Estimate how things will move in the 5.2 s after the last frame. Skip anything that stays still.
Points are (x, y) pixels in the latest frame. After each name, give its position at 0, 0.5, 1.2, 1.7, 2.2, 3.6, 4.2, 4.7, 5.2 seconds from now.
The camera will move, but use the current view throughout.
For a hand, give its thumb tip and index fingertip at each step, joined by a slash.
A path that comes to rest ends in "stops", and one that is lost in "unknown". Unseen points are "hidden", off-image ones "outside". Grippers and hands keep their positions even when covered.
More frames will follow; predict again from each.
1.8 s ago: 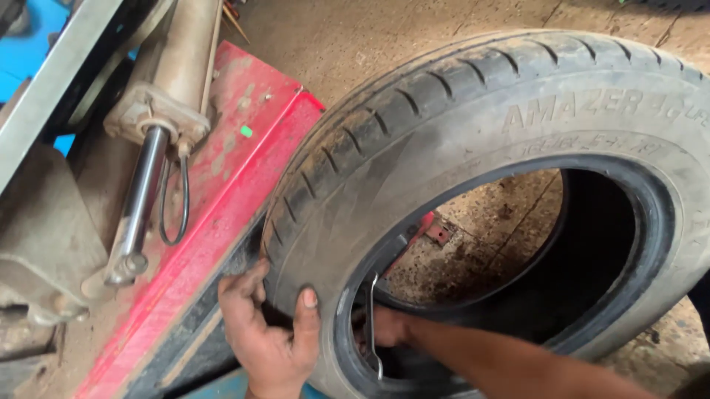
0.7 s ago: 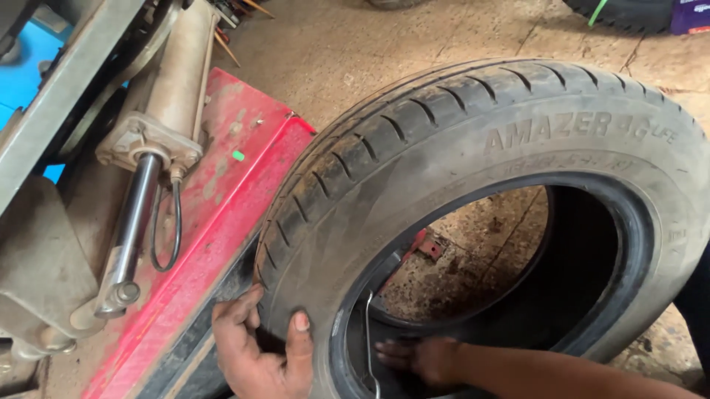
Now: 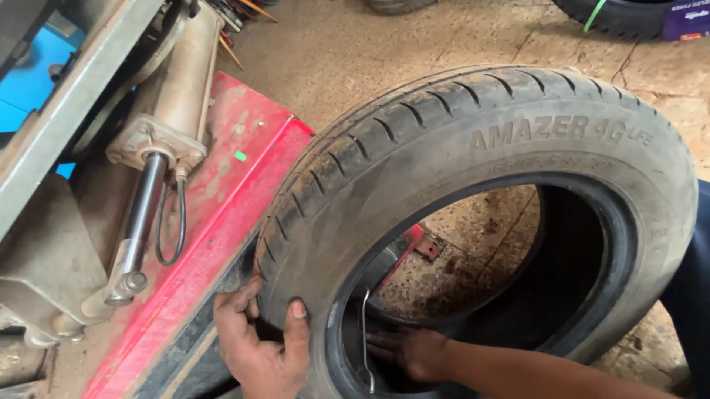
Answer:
dusty Apollo car tyre: (475, 246) (469, 238) (438, 240) (410, 256) (401, 290) (379, 349) stops
left hand: (301, 303)/(255, 285) (298, 296)/(254, 278) (296, 292)/(254, 277) (294, 288)/(256, 273) (299, 289)/(261, 273) (494, 341)/(465, 300) (468, 350)/(429, 288) (476, 360)/(437, 300) (433, 306)/(464, 288)
right hand: (414, 365)/(398, 356) (372, 365)/(365, 358) (441, 363)/(413, 357) (487, 347)/(479, 334) (498, 344)/(499, 329) (518, 256)/(484, 251) (507, 313)/(493, 266) (499, 323)/(488, 276) (534, 255)/(493, 262)

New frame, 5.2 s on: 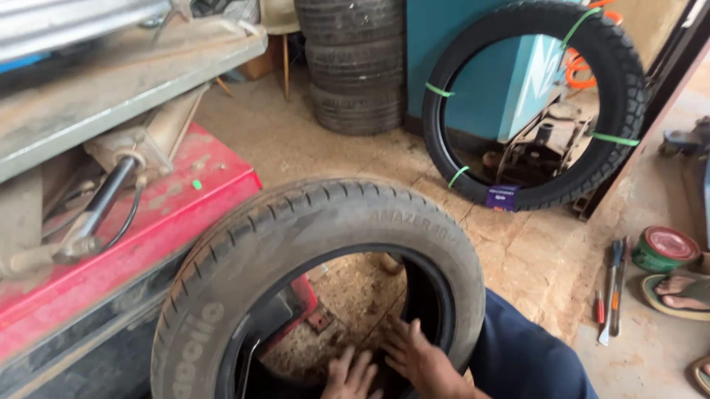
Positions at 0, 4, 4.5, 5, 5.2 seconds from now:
dusty Apollo car tyre: (319, 310) (310, 281) (317, 286) (366, 344) (369, 354)
left hand: (330, 351)/(358, 342) (324, 320)/(247, 255) (328, 321)/(249, 256) (363, 376)/(295, 316) (362, 388)/(304, 329)

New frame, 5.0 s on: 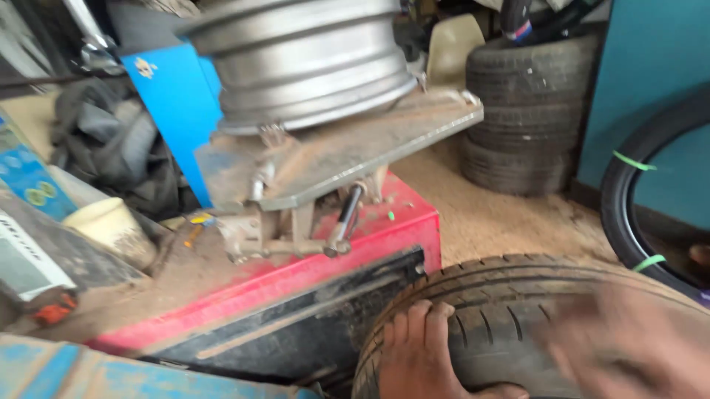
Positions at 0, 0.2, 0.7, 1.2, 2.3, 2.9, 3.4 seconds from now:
dusty Apollo car tyre: (544, 360) (523, 366) (505, 289) (509, 273) (513, 257) (527, 256) (522, 254)
left hand: (521, 392)/(439, 303) outside/(431, 316) (476, 296)/(400, 224) (517, 305)/(432, 212) (503, 294)/(419, 207) stops
right hand: (553, 335)/(532, 300) (415, 190)/(414, 177) (481, 336)/(484, 323) (489, 365)/(488, 362) (453, 397)/(444, 387) (462, 367)/(449, 353) unknown

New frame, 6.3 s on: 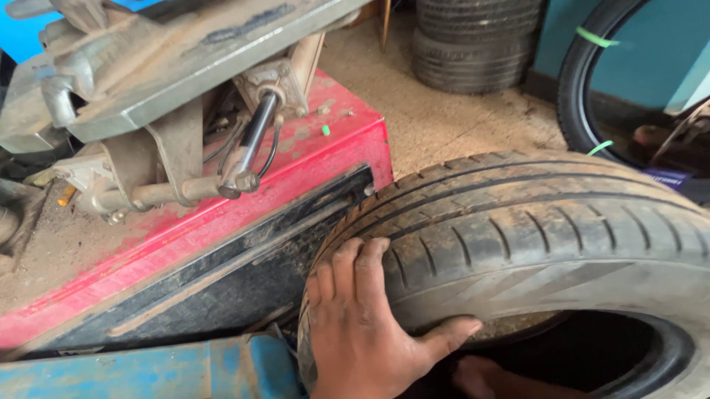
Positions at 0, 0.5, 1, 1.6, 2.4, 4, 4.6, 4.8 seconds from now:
dusty Apollo car tyre: (516, 288) (511, 292) (490, 280) (487, 283) (481, 287) (486, 273) (498, 276) (498, 277)
left hand: (479, 326)/(378, 236) (475, 316)/(377, 232) (474, 309)/(377, 225) (475, 312)/(376, 230) (473, 310)/(375, 230) (470, 310)/(374, 227) (469, 297)/(376, 220) (468, 300)/(374, 221)

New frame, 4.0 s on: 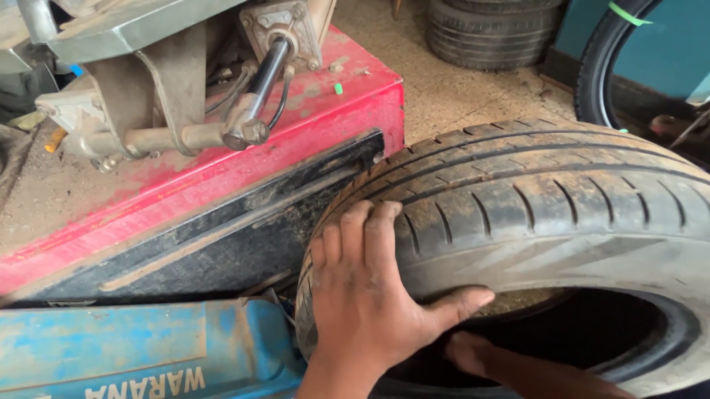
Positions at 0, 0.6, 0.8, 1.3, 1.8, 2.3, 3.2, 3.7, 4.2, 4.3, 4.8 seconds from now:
dusty Apollo car tyre: (513, 264) (526, 267) (526, 268) (512, 267) (505, 262) (505, 266) (499, 271) (484, 269) (486, 266) (489, 270) (487, 273)
left hand: (489, 302)/(389, 205) (488, 288)/(392, 198) (487, 291)/(389, 199) (490, 294)/(390, 200) (493, 290)/(388, 197) (504, 287)/(396, 195) (486, 303)/(384, 206) (481, 290)/(382, 199) (484, 291)/(384, 198) stops
right hand: outside (483, 232)/(451, 228) (490, 218)/(450, 220) (453, 365)/(447, 353) (523, 353)/(520, 351) (485, 344)/(465, 336) (408, 352)/(395, 341) (438, 350)/(429, 341) (443, 350)/(427, 335) (443, 345)/(433, 332) (450, 362)/(432, 359)

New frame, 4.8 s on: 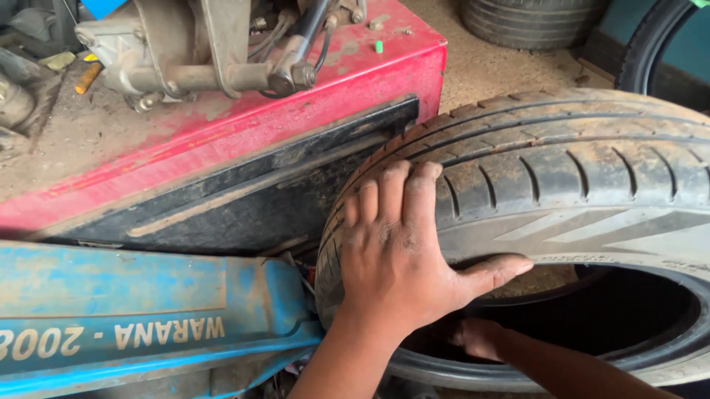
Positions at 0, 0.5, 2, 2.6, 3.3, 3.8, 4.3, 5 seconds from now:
dusty Apollo car tyre: (532, 244) (518, 237) (553, 246) (580, 260) (559, 262) (554, 269) (620, 255) (623, 257)
left hand: (524, 267)/(428, 166) (518, 261)/(424, 162) (518, 266)/(426, 163) (502, 258)/(415, 164) (502, 244)/(427, 162) (500, 237)/(426, 155) (486, 224)/(411, 154) (492, 225)/(418, 151)
right hand: (458, 343)/(439, 339) (457, 338)/(445, 330) (453, 314)/(443, 300) (467, 244)/(465, 228) (496, 397)/(498, 366) (486, 385)/(484, 364) (391, 337)/(368, 298) (386, 338)/(364, 304)

